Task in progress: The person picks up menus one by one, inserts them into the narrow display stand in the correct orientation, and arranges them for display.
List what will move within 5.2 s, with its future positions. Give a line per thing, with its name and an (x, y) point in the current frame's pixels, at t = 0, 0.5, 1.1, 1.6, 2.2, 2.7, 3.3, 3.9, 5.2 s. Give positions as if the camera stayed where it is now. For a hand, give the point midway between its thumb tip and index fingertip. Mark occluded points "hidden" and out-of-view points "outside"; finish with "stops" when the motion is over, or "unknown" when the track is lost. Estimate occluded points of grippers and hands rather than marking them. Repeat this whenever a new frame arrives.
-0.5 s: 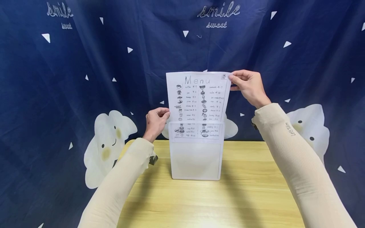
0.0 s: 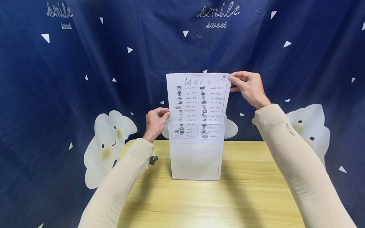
white paper menu sheet: (197, 109) (197, 111) (197, 112) (197, 113) (197, 115) (197, 117) (197, 118) (196, 121) (196, 125)
right hand: (228, 77) (227, 79) (227, 81) (227, 82) (226, 84) (226, 86) (225, 87) (224, 90) (224, 94)

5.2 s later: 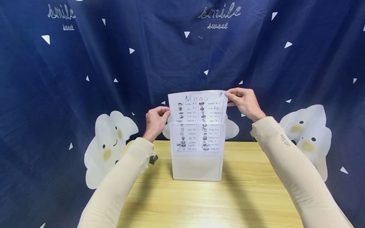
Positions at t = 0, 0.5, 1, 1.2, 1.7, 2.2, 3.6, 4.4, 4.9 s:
white paper menu sheet: (197, 125) (198, 126) (197, 127) (197, 128) (197, 128) (197, 130) (197, 132) stops
right hand: (225, 95) (225, 96) (224, 97) (225, 97) (225, 99) (224, 100) stops

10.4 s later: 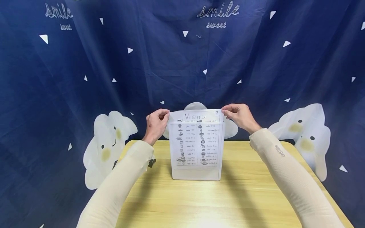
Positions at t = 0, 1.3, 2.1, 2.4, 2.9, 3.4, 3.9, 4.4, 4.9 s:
left hand: (168, 113) (169, 114) (168, 115) (169, 115) (169, 117) (169, 117) (169, 119) stops
right hand: (222, 111) (222, 113) (222, 115) (222, 115) (222, 117) (222, 117) (221, 118) stops

